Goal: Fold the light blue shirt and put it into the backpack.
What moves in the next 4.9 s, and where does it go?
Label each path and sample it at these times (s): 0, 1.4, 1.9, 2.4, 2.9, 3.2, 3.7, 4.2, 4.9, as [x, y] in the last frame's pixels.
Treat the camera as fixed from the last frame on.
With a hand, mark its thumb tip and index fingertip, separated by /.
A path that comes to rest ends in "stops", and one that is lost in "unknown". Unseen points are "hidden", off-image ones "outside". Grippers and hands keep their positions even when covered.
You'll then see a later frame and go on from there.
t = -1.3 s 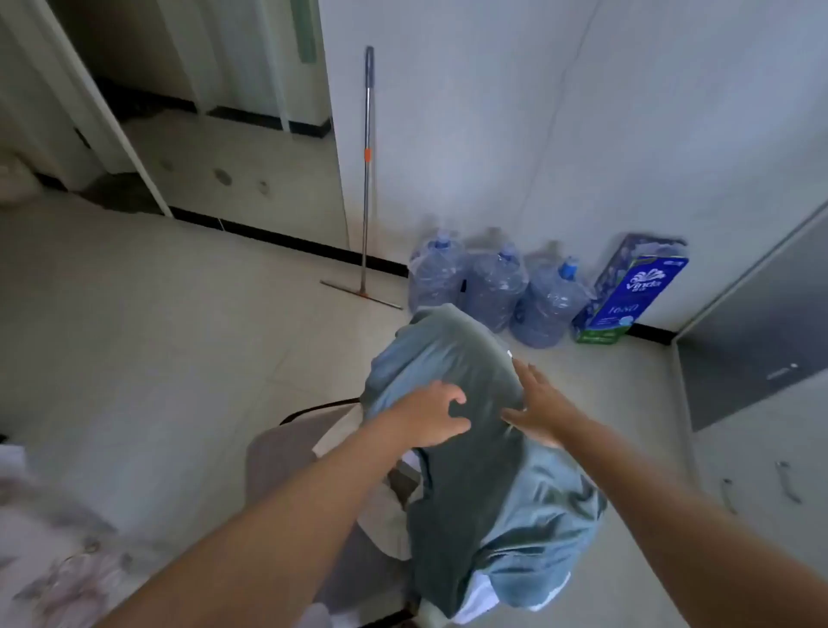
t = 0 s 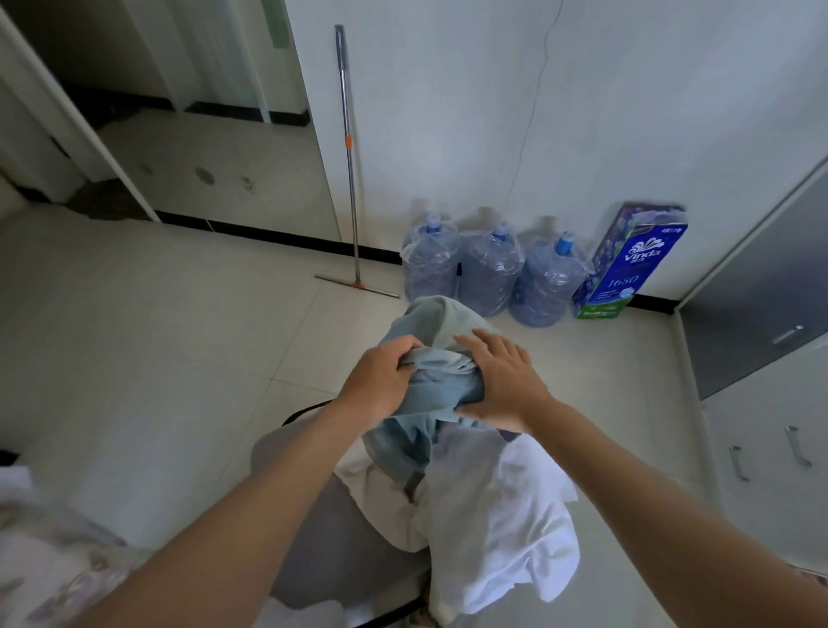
light blue polo shirt: [430, 382] outside outside outside outside outside outside outside outside
left hand: [409, 361]/[424, 357] outside outside outside outside outside outside outside outside
right hand: [454, 407]/[454, 342] outside outside outside outside outside outside outside outside

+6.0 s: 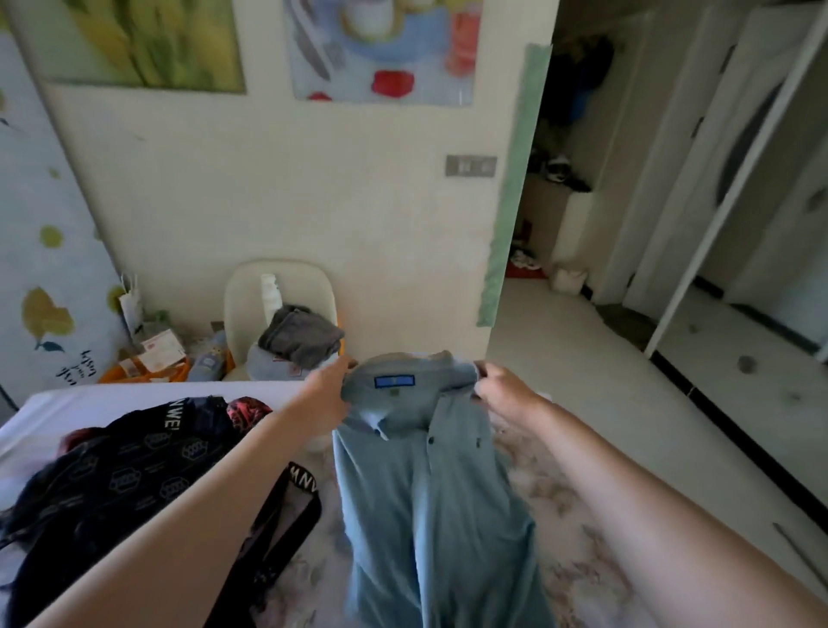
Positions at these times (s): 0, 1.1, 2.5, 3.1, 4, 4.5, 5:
light blue polo shirt: [433, 505] [464, 501] [448, 526] [464, 527] [447, 504] [452, 521] [444, 518]
left hand: [353, 407]/[355, 371] [367, 284]/[359, 271] [445, 504]/[446, 467] [371, 467]/[377, 431] [364, 405]/[355, 416] [402, 495]/[393, 465] [413, 542]/[405, 539]
right hand: [472, 395]/[461, 390] [627, 318]/[643, 307] [484, 484]/[497, 482] [445, 476]/[439, 451] [423, 421]/[413, 402] [439, 474]/[451, 445] [436, 547]/[436, 515]

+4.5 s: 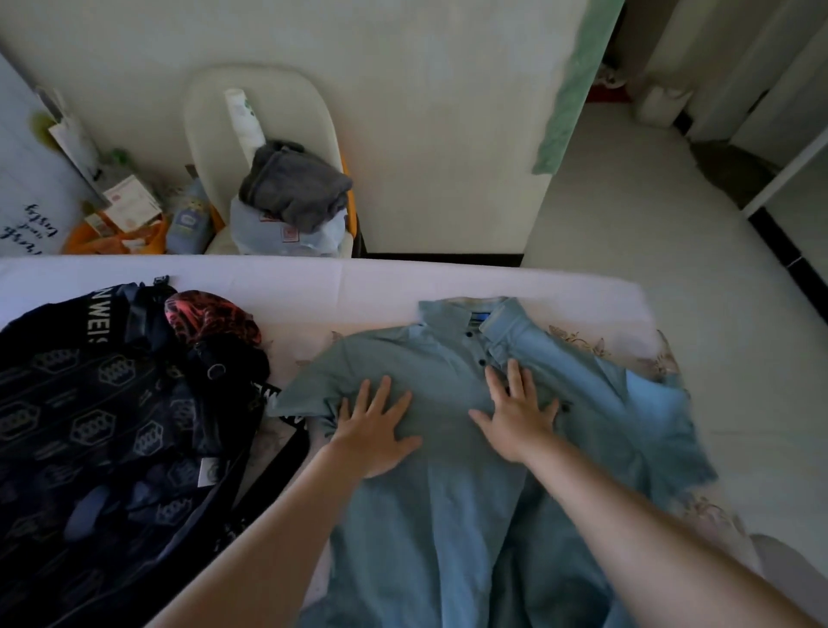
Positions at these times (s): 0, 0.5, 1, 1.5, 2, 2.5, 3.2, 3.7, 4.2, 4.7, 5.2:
light blue polo shirt: [485, 473] [476, 493] [474, 503] [471, 510] [491, 492] [488, 419] [493, 542] [485, 520] [497, 508] [496, 514] [494, 519]
left hand: [418, 437]/[407, 390] [428, 529]/[416, 521] [367, 620]/[402, 617] outside/[471, 607] [446, 548]/[433, 547] [462, 451]/[479, 440] [456, 557]/[473, 559] [429, 491]/[454, 468] [458, 386]/[477, 370] [484, 472]/[498, 445] [480, 624]/[492, 618]
right hand: [470, 407]/[489, 366] [461, 527]/[464, 481] outside/[513, 623] outside/[549, 613] [662, 560]/[669, 597] [577, 458]/[575, 409] [573, 550]/[575, 569] [574, 447]/[576, 423] [623, 417]/[636, 390] [628, 498]/[631, 471] [711, 605]/[713, 614]

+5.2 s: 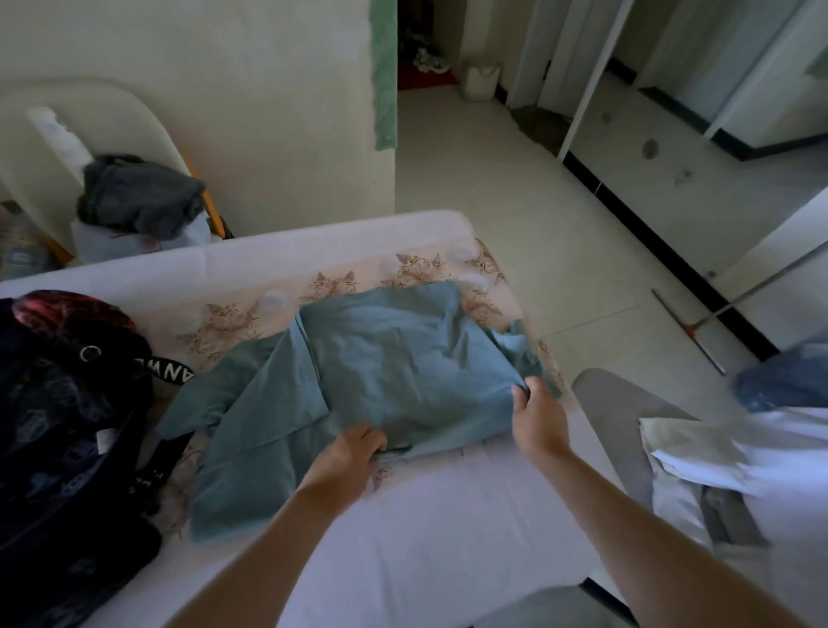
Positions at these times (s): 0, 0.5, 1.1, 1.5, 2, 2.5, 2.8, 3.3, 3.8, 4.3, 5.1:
light blue polo shirt: [369, 388] [378, 398] [370, 408] [371, 416] [370, 409] [362, 410] [383, 391] [390, 377] [376, 382] [365, 381] [361, 390]
left hand: [375, 464]/[380, 452] [367, 481]/[383, 478] [201, 511]/[193, 502] [229, 548]/[235, 499] [261, 455]/[270, 441] [265, 410]/[277, 390] [294, 409]/[303, 375] [197, 409]/[205, 394] [160, 447]/[178, 432] [189, 437]/[186, 445] [168, 465]/[152, 464]
right hand: [518, 388]/[523, 395] [466, 458]/[441, 423] [481, 490]/[455, 481] [434, 498]/[422, 488] [324, 426]/[307, 383] [338, 381]/[350, 343] [371, 361]/[382, 326] [274, 420]/[271, 377] [265, 405]/[268, 405] [227, 385]/[215, 384] [235, 476]/[233, 446]

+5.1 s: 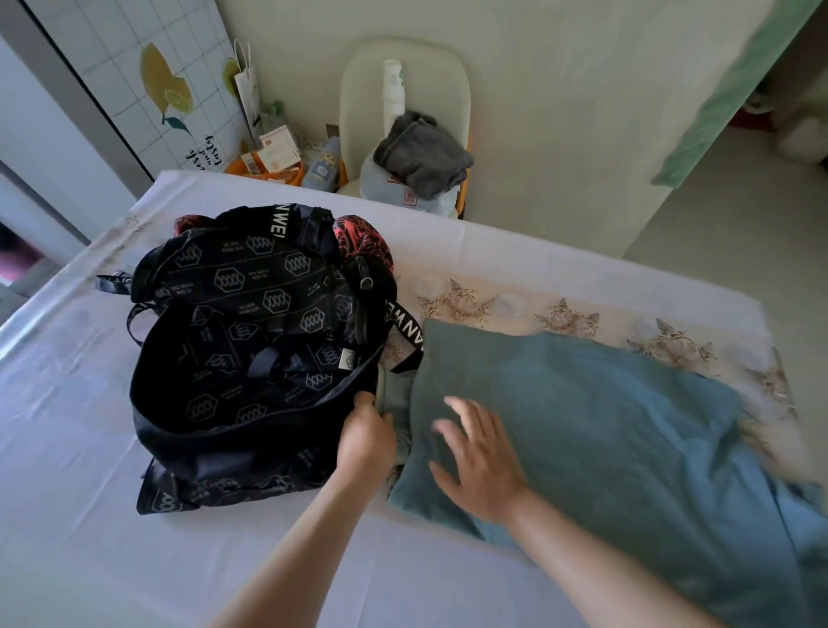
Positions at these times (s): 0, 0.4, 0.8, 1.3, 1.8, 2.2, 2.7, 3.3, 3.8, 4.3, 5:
light blue polo shirt: [589, 460] [597, 470] [598, 485] [597, 473] [585, 469] [615, 478] [612, 470] [613, 478] [656, 494] [666, 498] [647, 486]
left hand: [383, 411]/[371, 401] [403, 506]/[402, 484] [410, 484]/[408, 439] [400, 454]/[382, 439] [404, 453]/[403, 450] [469, 504]/[457, 497] [437, 500]/[420, 498] [462, 488]/[452, 479] [589, 494]/[603, 478] [572, 430]/[585, 402] [564, 565]/[580, 483]
right hand: [433, 460]/[439, 430] [456, 516]/[463, 512] [445, 467]/[444, 424] [439, 407]/[416, 398] [412, 398]/[399, 402] [506, 414]/[479, 419] [474, 403]/[433, 393] [512, 393]/[503, 399] [652, 489]/[632, 458] [574, 521]/[589, 473] [584, 533]/[598, 475]

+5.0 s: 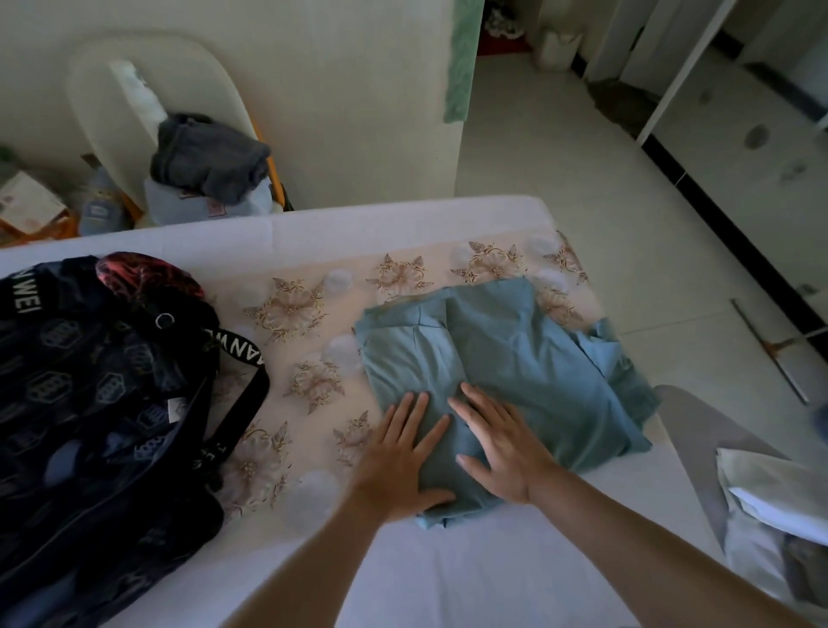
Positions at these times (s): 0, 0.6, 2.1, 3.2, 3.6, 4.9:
light blue polo shirt: [492, 388] [480, 408] [518, 401] [482, 405] [466, 417] [449, 414]
left hand: [452, 490]/[443, 413] [452, 412]/[461, 394] [608, 340]/[643, 348] [546, 356]/[556, 361] [442, 341]/[470, 332] [449, 292]/[441, 303]
right hand: [457, 454]/[455, 399] [554, 404]/[536, 372] [643, 406]/[651, 405] [582, 425]/[593, 407] [499, 435]/[515, 419] [524, 481]/[535, 475]

